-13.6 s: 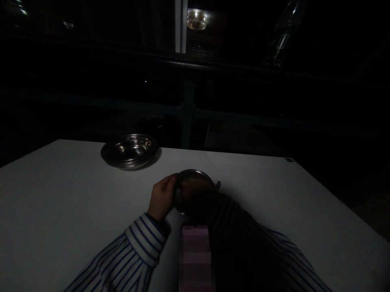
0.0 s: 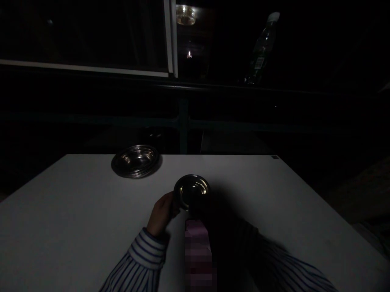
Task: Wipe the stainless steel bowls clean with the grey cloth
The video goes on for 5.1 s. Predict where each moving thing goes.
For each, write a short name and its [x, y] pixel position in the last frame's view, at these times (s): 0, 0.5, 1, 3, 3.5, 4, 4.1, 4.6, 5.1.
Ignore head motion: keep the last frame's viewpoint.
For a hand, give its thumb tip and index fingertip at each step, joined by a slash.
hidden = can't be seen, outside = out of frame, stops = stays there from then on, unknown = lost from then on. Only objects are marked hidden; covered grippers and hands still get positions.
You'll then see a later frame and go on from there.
grey cloth: hidden [180, 207] [189, 201] [208, 191] [207, 185] [205, 180] [205, 179] [188, 171] [200, 174]
left hand: [175, 192]/[181, 197] [176, 199]/[178, 194] [175, 198]/[177, 195] [177, 195]/[175, 189] [178, 194]/[177, 188] [177, 194]/[178, 187] [177, 193]/[178, 186] [176, 194]/[180, 187] [183, 196]/[185, 189]
right hand: [197, 208]/[189, 201] [180, 210]/[177, 207] [188, 211]/[184, 210] [197, 205]/[197, 195] unknown

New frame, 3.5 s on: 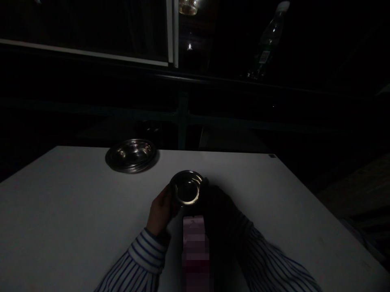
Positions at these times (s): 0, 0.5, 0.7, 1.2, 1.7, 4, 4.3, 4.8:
grey cloth: [205, 182] [203, 177] [203, 175] [186, 167] [198, 171] [197, 195] [217, 196] [236, 209]
left hand: [175, 190]/[174, 184] [174, 190]/[175, 183] [174, 189]/[175, 182] [173, 190]/[178, 183] [181, 193]/[183, 185] [160, 184]/[166, 183] [163, 187]/[164, 183] [228, 198]/[229, 199]

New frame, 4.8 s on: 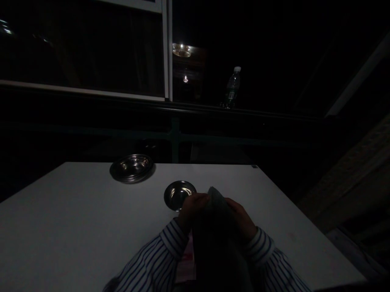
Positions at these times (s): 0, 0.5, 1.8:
grey cloth: [214, 207] [220, 199] [219, 177]
left hand: [209, 198]/[210, 199] [211, 188]/[210, 190] unknown
right hand: [219, 206]/[213, 202] [231, 197]/[226, 194] [224, 183]/[219, 179]

